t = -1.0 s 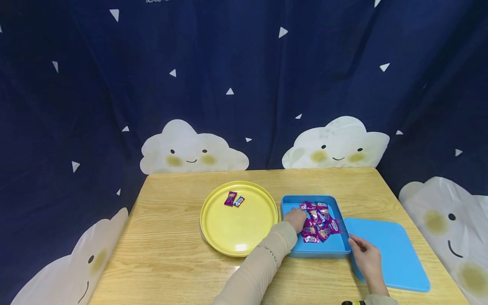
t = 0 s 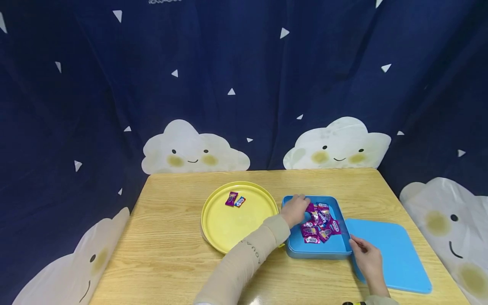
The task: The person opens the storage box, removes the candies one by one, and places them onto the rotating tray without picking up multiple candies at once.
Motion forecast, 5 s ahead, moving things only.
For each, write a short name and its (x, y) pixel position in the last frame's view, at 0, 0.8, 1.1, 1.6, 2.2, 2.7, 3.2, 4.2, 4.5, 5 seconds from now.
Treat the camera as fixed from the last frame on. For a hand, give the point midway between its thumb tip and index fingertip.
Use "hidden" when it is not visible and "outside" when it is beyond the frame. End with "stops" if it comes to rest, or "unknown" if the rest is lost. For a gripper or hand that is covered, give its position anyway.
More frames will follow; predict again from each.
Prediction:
purple wrapped candy: (310, 207) (278, 194) (263, 194) (254, 199) (252, 202) (253, 202) (253, 202) (250, 204) stops
left hand: (309, 208) (276, 195) (262, 195) (253, 200) (251, 203) (251, 204) (252, 205) (295, 194) (311, 202) (316, 226)

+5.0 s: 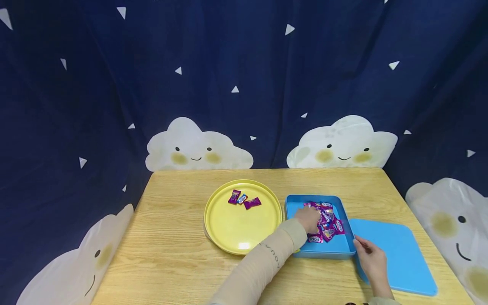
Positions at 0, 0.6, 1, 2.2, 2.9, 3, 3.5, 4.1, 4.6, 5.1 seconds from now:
purple wrapped candy: hidden hidden hidden (313, 221) (305, 204) (300, 199) (255, 190) (231, 199) hidden hidden
left hand: (319, 225) (320, 234) (320, 234) (315, 223) (304, 204) (297, 200) (254, 193) (227, 197) (225, 204) (225, 204)

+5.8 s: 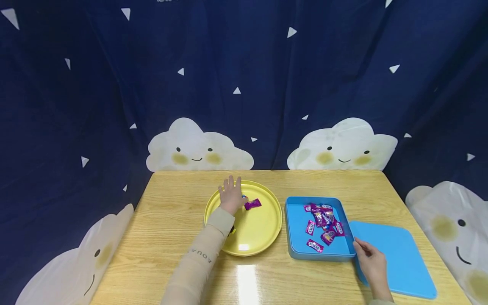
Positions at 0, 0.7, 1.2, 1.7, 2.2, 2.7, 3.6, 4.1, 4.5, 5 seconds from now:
purple candy with white label: (310, 227) (310, 227) (310, 227) hidden hidden hidden hidden hidden hidden (305, 208)
left hand: (245, 189) (290, 193) (313, 204) (317, 221) (316, 223) (316, 226) (318, 227) (317, 226) (319, 222) (308, 206)

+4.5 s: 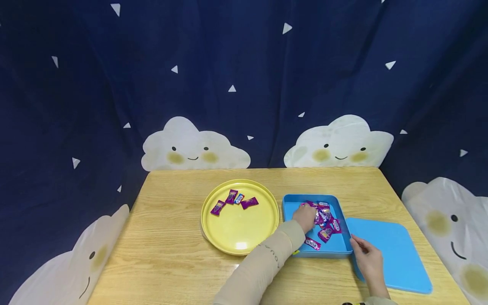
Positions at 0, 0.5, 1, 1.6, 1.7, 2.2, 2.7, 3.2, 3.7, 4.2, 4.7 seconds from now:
purple candy with white label: hidden (302, 206) (268, 197) (260, 207) (260, 207) (261, 208) (259, 208) stops
left hand: (315, 220) (305, 205) (270, 199) (263, 210) (262, 210) (262, 209) (269, 199) (298, 197) (319, 218) (318, 239) (318, 243)

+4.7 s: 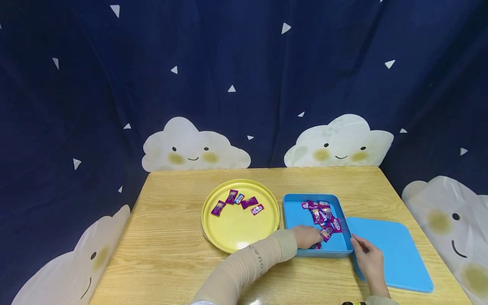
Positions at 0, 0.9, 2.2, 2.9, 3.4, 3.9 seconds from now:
purple candy with white label: (317, 245) (314, 244) (260, 205) (236, 210) stops
left hand: (319, 243) (318, 240) (261, 207) (236, 211) (236, 208) (238, 206)

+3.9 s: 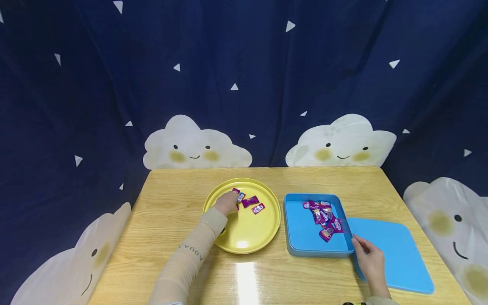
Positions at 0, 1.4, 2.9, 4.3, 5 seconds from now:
purple wrapped candy: (326, 234) (326, 234) hidden (313, 207) (266, 215)
left hand: (239, 205) (332, 218) (338, 232) (311, 212) (273, 211)

